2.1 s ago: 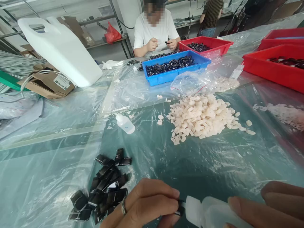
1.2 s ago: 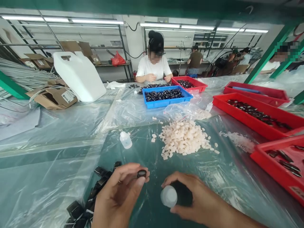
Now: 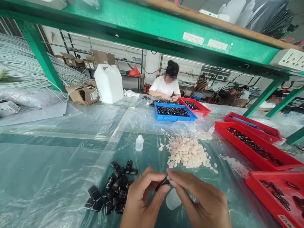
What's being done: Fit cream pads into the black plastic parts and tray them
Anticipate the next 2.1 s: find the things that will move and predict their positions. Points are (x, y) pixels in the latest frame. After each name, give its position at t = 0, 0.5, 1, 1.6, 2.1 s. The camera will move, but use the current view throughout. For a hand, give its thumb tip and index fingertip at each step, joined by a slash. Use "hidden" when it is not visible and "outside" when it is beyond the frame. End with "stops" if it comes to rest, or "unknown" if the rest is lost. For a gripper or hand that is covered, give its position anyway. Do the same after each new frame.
black plastic part: (162, 183) (160, 183) (156, 173) (160, 174) (164, 180)
small cream pad: (168, 177) (164, 172) (161, 169) (165, 169) (170, 177)
left hand: (166, 181)/(170, 181) (161, 183)/(167, 182) (161, 167)/(160, 168) (167, 170)/(164, 167) (167, 177)/(168, 176)
right hand: (177, 184)/(169, 175) (170, 194)/(160, 178) (218, 160)/(219, 158) (215, 153)/(217, 150) (201, 174)/(200, 175)

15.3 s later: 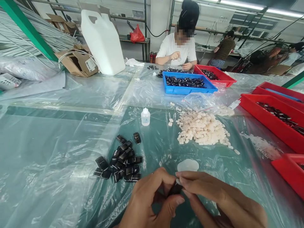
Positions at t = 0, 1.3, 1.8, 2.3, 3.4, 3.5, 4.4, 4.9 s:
black plastic part: (175, 189) hidden hidden hidden (171, 188) (171, 188) (165, 181) (172, 189)

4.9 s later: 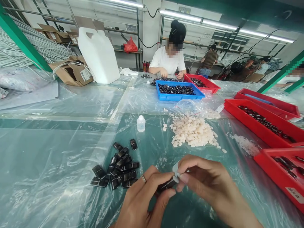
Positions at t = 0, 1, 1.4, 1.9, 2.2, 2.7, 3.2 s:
small translucent squeeze bottle: (177, 168) (177, 168) (177, 168) (177, 168) (177, 168) (177, 168) (184, 171)
black plastic part: (167, 184) (169, 187) (170, 189) (207, 168) hidden hidden hidden
small cream pad: (176, 179) (177, 185) (174, 187) hidden hidden hidden hidden
left hand: (168, 187)/(173, 174) (172, 188)/(183, 186) (169, 189)/(179, 183) unknown
right hand: (182, 180)/(175, 176) (179, 181)/(177, 186) (178, 185)/(180, 184) (215, 163)/(217, 164) (301, 114)/(290, 119) (203, 176)/(193, 158) (189, 172)/(181, 160)

